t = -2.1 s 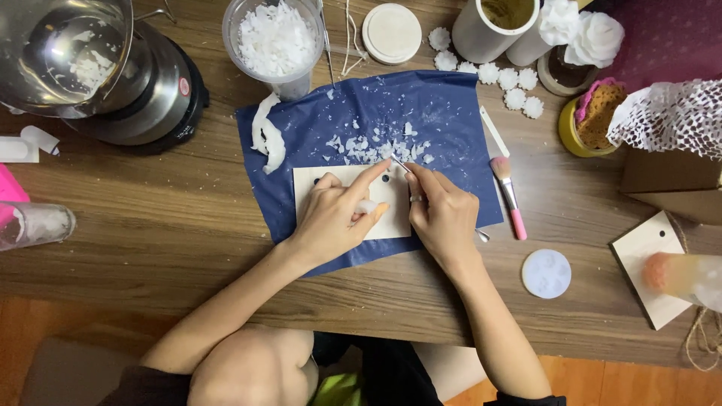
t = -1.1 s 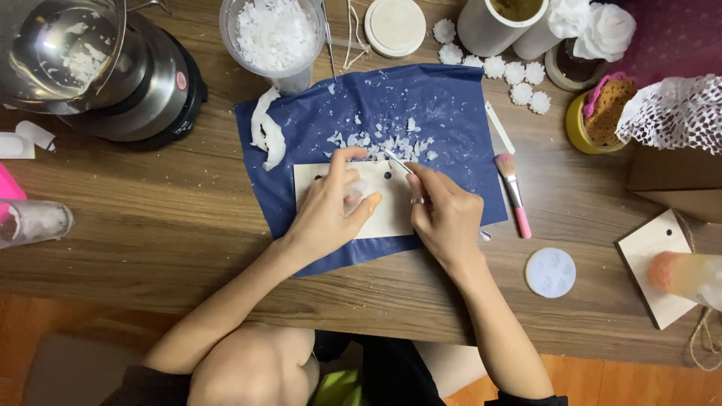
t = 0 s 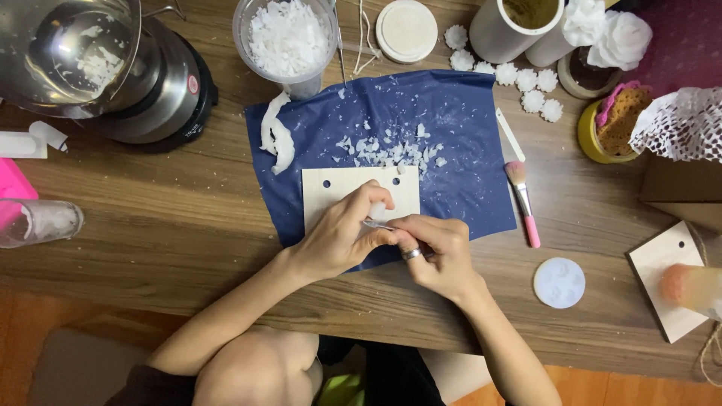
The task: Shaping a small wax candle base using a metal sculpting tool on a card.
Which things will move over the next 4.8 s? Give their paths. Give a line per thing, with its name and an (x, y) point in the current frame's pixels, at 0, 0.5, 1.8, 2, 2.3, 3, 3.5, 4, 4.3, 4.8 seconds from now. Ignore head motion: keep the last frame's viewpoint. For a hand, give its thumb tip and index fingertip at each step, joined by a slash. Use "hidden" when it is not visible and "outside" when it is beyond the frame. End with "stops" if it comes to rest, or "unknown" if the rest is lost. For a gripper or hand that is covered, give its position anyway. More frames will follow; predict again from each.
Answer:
small white wax candle base: (377, 211) (374, 215) (363, 223) (364, 227) (365, 232) (353, 215) (334, 190) (362, 200) (354, 189) (362, 197)
thin metal sculpting tool: (389, 228) (391, 232) (386, 242) (386, 239) (386, 239) (391, 218) (392, 199) (405, 186) (412, 184) (425, 180)
left hand: (399, 234)/(388, 207) (398, 238)/(389, 207) (395, 257)/(374, 225) (398, 253)/(376, 227) (397, 253)/(375, 232) (396, 224)/(369, 221) (366, 179)/(367, 186) (381, 205)/(390, 170) (365, 188)/(377, 159) (371, 195)/(382, 178)
right hand: (391, 228)/(386, 240) (394, 230)/(386, 243) (388, 242)/(378, 246) (387, 239)/(376, 245) (384, 239)/(379, 250) (387, 219)/(381, 220) (406, 206)/(399, 200) (412, 196)/(410, 195) (416, 193)/(414, 191) (432, 188)/(439, 187)

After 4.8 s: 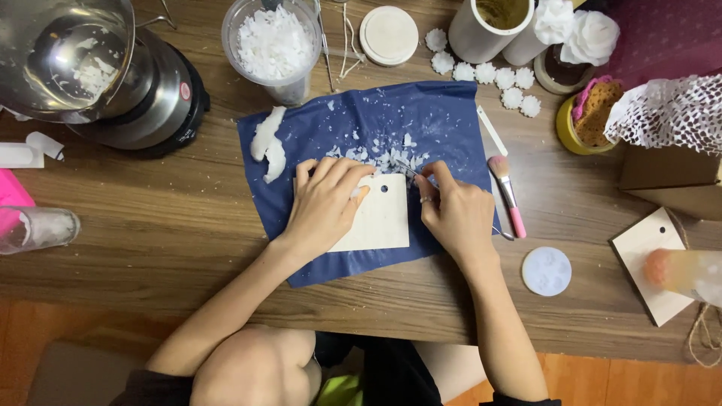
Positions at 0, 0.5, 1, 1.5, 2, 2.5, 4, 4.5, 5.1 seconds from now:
small white wax candle base: (355, 192) (355, 194) (359, 195) (359, 189) (364, 177) (364, 180) (368, 205) (368, 203) (364, 200)
thin metal sculpting tool: (415, 174) (415, 187) (427, 180) (430, 178) (410, 185) (387, 194) (382, 219) (401, 202) (424, 194)
cream card with two holes: (351, 212) (351, 212) (352, 213) (354, 233) stops
left hand: (364, 190)/(374, 173) (362, 190)/(374, 171) (362, 195)/(378, 174) (360, 196)/(377, 178) (366, 184)/(370, 171) (380, 213)/(376, 183) (386, 216)/(383, 207) (378, 211)/(384, 203) (374, 202)/(389, 183)
right hand: (422, 181)/(429, 180) (411, 206)/(425, 192) (411, 189)/(437, 195) (411, 183)/(438, 195) (413, 178)/(413, 181) (387, 196)/(391, 202) (394, 222)/(385, 226) (411, 205)/(398, 212) (432, 196)/(420, 203)

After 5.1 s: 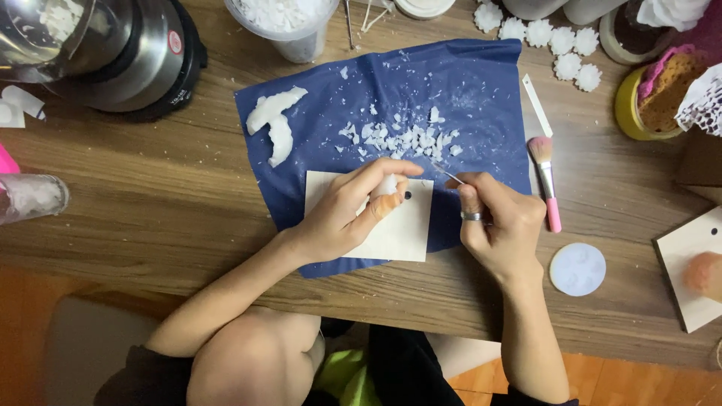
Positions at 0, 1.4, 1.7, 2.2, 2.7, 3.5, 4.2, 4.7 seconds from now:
small white wax candle base: (387, 185) (391, 203) (391, 203) (388, 210) (378, 206) (356, 180) (342, 157) (376, 164)
thin metal sculpting tool: (456, 179) (414, 221) (413, 218) (410, 218) (400, 209) (414, 181) (403, 172) (405, 188)
left hand: (398, 189)/(418, 166) (416, 230)/(408, 202) (416, 229)/(405, 204) (417, 226)/(394, 214) (409, 213)/(383, 208) (403, 185)/(386, 170) (363, 146)/(366, 132) (398, 201)/(395, 164)
right hand: (466, 182)/(450, 189) (423, 223)/(420, 223) (425, 222)/(418, 218) (419, 222)/(416, 220) (414, 216)/(413, 215) (424, 186)/(421, 181) (411, 180)/(410, 175) (414, 195)/(407, 192)

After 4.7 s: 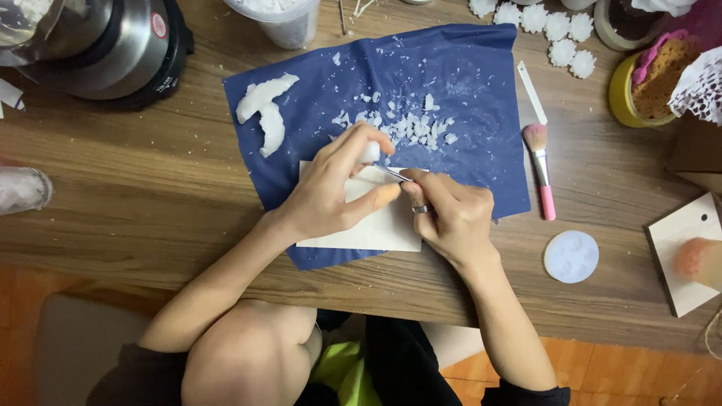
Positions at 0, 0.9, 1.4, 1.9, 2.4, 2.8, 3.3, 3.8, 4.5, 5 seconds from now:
small white wax candle base: (370, 152) (376, 180) (376, 199) (356, 155) (357, 142) (377, 172) (379, 185) (376, 197) (376, 167) (377, 181)
thin metal sculpting tool: (400, 177) (401, 197) (404, 197) (406, 180) (414, 177) (396, 188) (398, 198) (398, 202) (414, 186) (404, 194)
left hand: (393, 190)/(390, 152) (407, 197)/(384, 184) (410, 200)/(388, 196) (395, 172)/(371, 168) (402, 184)/(370, 148) (405, 194)/(388, 182) (410, 202)/(390, 191) (410, 207)/(386, 201) (404, 197)/(386, 154) (397, 191)/(385, 170)
right hand: (409, 184)/(402, 181) (413, 198)/(412, 196) (413, 202)/(413, 199) (419, 185)/(417, 179) (416, 183)/(408, 176) (408, 197)/(403, 191) (402, 203)/(398, 201) (402, 205)/(398, 205) (416, 190)/(411, 188) (406, 199)/(406, 199)

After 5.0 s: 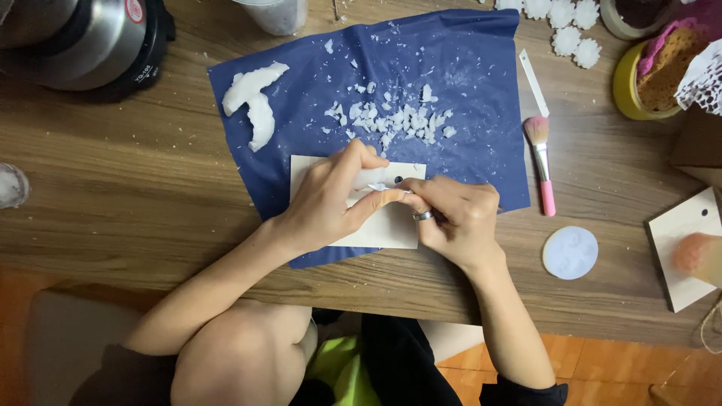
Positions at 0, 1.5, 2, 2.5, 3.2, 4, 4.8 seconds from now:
small white wax candle base: (371, 177) (368, 174) (367, 183) (367, 170) (376, 182) (366, 181) (363, 161)
left hand: (393, 187)/(379, 166) (399, 192)/(374, 163) (397, 196)/(375, 171) (395, 182)/(377, 155) (399, 191)/(398, 178) (393, 184)/(384, 180) (396, 174)/(394, 145)
right hand: (401, 195)/(402, 196) (398, 195)/(399, 193) (398, 198)/(397, 197) (395, 191)/(392, 182) (407, 191)/(402, 198) (400, 190)/(399, 201) (410, 184)/(409, 191)

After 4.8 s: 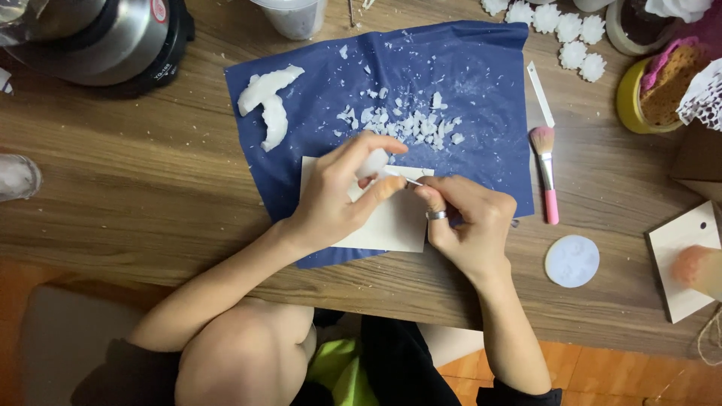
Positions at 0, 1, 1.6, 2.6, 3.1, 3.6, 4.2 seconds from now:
small white wax candle base: (373, 162) (382, 175) (374, 178) (365, 152) (379, 171) (375, 175) (368, 174)
left hand: (405, 176)/(404, 148) (393, 183)/(400, 172) (398, 181)/(387, 178) (383, 182)/(385, 119) (397, 175)/(396, 166) (393, 173)/(387, 175) (395, 172)/(379, 173)

